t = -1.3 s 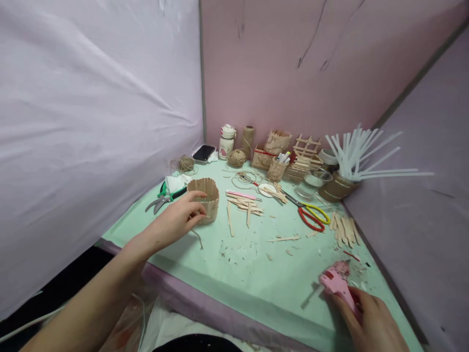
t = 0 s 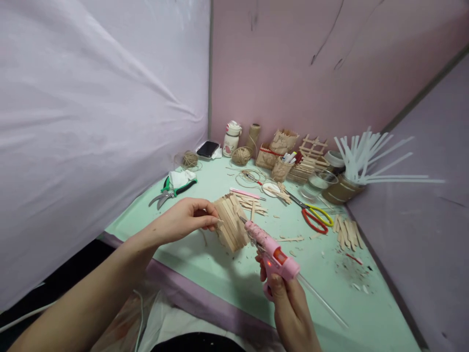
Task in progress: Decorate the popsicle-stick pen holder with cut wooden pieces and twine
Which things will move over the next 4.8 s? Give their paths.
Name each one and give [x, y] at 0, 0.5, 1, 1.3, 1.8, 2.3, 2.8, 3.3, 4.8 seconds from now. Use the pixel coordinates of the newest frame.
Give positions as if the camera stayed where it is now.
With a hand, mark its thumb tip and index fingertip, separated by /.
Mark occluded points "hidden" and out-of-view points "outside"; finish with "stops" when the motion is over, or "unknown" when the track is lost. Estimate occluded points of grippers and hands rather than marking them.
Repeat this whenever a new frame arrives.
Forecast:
popsicle-stick pen holder: [231, 224] [230, 223] [230, 224] [230, 225] [231, 225] [231, 224] [233, 224] [235, 223] [230, 211]
pink hot glue gun: [275, 257] [271, 253] [272, 253] [273, 253] [274, 253] [274, 255] [322, 275] [338, 294] [337, 303]
right hand: [271, 272]/[263, 259] [269, 267]/[257, 257] [267, 271]/[259, 256] [268, 271]/[259, 257] [269, 270]/[261, 257] [268, 272]/[257, 262] [322, 282]/[296, 272] [331, 297]/[345, 287] [228, 230]/[219, 224]

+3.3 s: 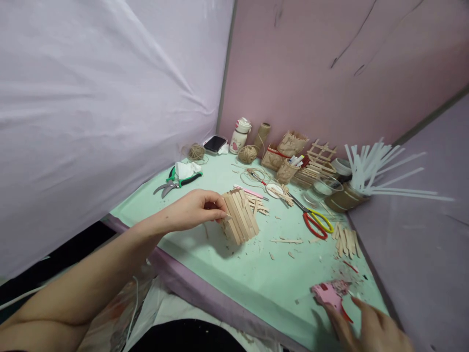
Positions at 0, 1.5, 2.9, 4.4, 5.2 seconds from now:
popsicle-stick pen holder: [239, 218] [234, 205] [230, 219] stops
left hand: [228, 216]/[225, 218] [225, 215]/[231, 223] [216, 239]/[221, 224] [217, 245]/[221, 230] [218, 245]/[222, 231]
right hand: [325, 299]/[339, 291] [234, 223]/[225, 217] [240, 224]/[244, 222] [237, 234]/[243, 224] [237, 239]/[238, 224]

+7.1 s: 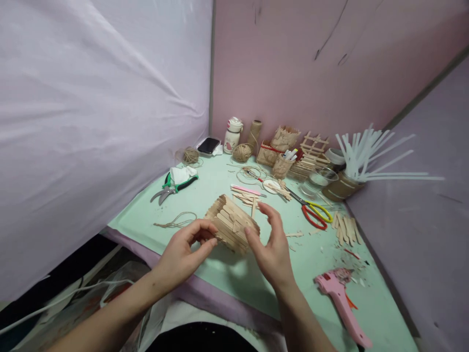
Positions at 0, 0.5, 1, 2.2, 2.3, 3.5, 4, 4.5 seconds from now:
popsicle-stick pen holder: [232, 224] [232, 224] [231, 222] [210, 195] stops
thin wooden stick stem: [294, 235] [294, 235] [294, 235] [294, 235] [294, 235] hidden hidden [272, 217]
left hand: [215, 239]/[216, 234] [217, 234]/[215, 236] [219, 233]/[216, 234] [216, 229]/[215, 216] [236, 249]/[237, 243] [271, 219]/[275, 220] [273, 224]/[275, 228] [278, 215]/[276, 217]
right hand: [248, 228]/[257, 206] [240, 230]/[246, 209] [242, 230]/[248, 209] [324, 255]/[319, 251] [323, 248]/[317, 245] [309, 217]/[304, 216] [280, 211]/[278, 213] [279, 216]/[281, 220]

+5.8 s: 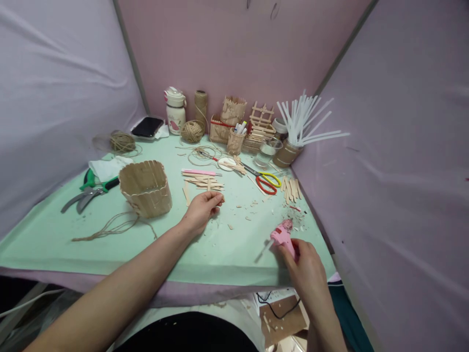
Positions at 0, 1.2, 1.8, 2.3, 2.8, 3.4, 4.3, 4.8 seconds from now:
pink hot glue gun: [284, 240] [258, 228] [257, 228] [258, 228] [258, 229] [266, 233] [281, 234] [288, 234]
right hand: [281, 241]/[286, 241] [262, 235]/[246, 236] [262, 235]/[248, 237] [262, 235]/[249, 239] [261, 237]/[248, 240] [268, 240]/[260, 238] [255, 202]/[257, 209] [252, 200]/[251, 204]

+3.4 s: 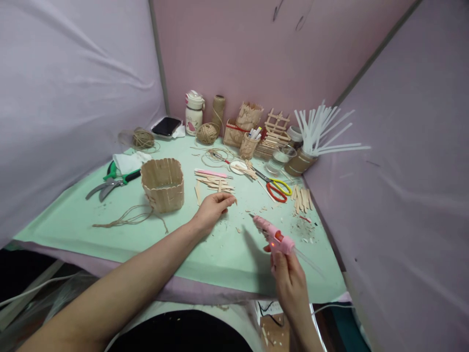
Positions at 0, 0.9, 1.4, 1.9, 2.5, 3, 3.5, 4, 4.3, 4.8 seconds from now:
pink hot glue gun: [277, 240] [291, 243] [300, 245] stops
right hand: [278, 248]/[269, 244] [265, 208]/[267, 215] [262, 205]/[261, 210] [241, 197]/[240, 202] [238, 198]/[238, 203] [238, 198]/[237, 203] [238, 197]/[237, 202] [240, 197]/[237, 201] [237, 199]/[237, 204] [237, 199]/[238, 206]

